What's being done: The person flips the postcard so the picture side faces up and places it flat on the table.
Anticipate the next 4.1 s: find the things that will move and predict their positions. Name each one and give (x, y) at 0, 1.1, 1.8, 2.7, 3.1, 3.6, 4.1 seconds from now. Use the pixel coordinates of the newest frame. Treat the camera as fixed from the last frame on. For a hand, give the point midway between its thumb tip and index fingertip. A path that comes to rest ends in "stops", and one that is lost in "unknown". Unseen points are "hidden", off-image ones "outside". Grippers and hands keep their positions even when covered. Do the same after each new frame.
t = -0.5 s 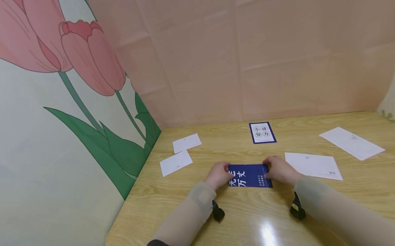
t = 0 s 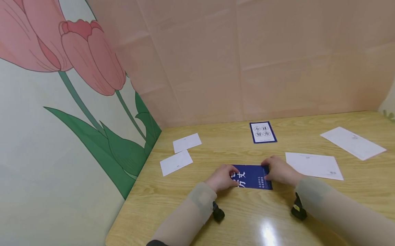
dark blue postcard with white characters: (251, 177) (247, 176) (245, 178) (241, 174) (240, 170) (234, 160) (230, 149)
left hand: (246, 179) (249, 177) (250, 181) (253, 191) (251, 191) (246, 178) (242, 166)
right hand: (270, 173) (264, 178) (263, 184) (256, 195) (259, 190) (284, 179) (304, 175)

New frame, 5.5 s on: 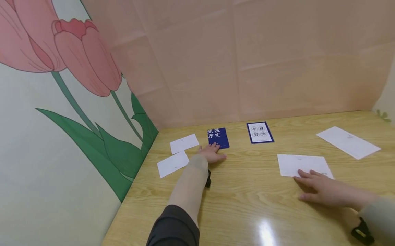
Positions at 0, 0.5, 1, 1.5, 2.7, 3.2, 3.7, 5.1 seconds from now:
red postcard with white back: (305, 167) (292, 168) (273, 170) (261, 176) (257, 190) stops
left hand: (230, 150) (234, 150) (247, 165) (253, 175) (251, 187) (251, 186) (247, 186) (246, 183)
right hand: (304, 188) (291, 191) (274, 192) (263, 200) (275, 188) stops

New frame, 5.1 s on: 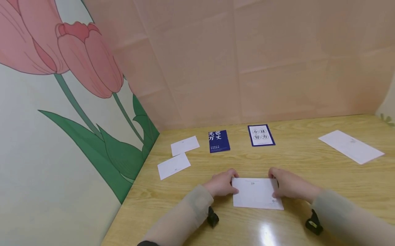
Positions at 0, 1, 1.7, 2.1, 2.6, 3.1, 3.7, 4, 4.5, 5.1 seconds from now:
red postcard with white back: (257, 193) (258, 187) (256, 176) (256, 173) (256, 173) (256, 176) (255, 179) (256, 181) (256, 183) (255, 186)
left hand: (246, 186) (246, 176) (241, 171) (239, 169) (244, 172) (244, 174) (243, 179) (242, 180) (243, 177) (243, 180)
right hand: (277, 189) (280, 178) (283, 177) (282, 175) (282, 177) (284, 176) (277, 176) (277, 177) (277, 175) (277, 179)

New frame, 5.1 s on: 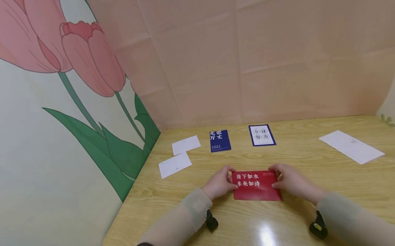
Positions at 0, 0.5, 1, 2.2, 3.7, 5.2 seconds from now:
red postcard with white back: (256, 185) (257, 189) (259, 191) (259, 195) (269, 181) (291, 166)
left hand: (244, 179) (245, 182) (247, 187) (248, 188) (246, 186) (191, 172)
right hand: (277, 179) (278, 183) (279, 185) (275, 197) (285, 195) (306, 179)

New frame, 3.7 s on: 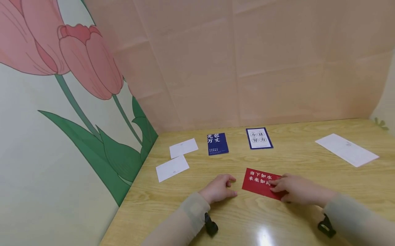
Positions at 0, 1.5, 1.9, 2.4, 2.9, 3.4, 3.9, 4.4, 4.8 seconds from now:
red postcard with white back: (266, 184) (288, 169) (292, 167) (294, 162) (299, 158) stops
white postcard: (172, 168) (174, 167) (182, 171) (199, 175) (215, 180) (230, 185) (236, 186) (243, 188) (250, 191)
left hand: (244, 188) (189, 175) (197, 181) (213, 188) (229, 194) (243, 200) (250, 203) (258, 204) (265, 208)
right hand: (282, 197) (303, 182) (302, 181) (305, 175) (310, 171) (310, 170) (305, 168) (282, 176) (273, 184)

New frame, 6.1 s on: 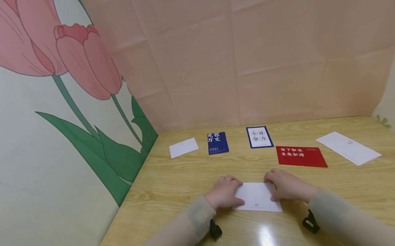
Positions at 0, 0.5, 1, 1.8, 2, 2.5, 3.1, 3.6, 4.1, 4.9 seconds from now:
white postcard: (256, 196) (256, 198) (256, 198) (257, 198) (256, 198) (256, 198) (258, 195) (257, 187) (254, 181) (255, 176)
left hand: (252, 194) (249, 192) (247, 193) (246, 192) (246, 192) (246, 192) (246, 187) (243, 178) (240, 173) (241, 175)
right hand: (274, 193) (274, 195) (275, 194) (275, 194) (275, 194) (275, 193) (276, 186) (277, 179) (278, 172) (280, 169)

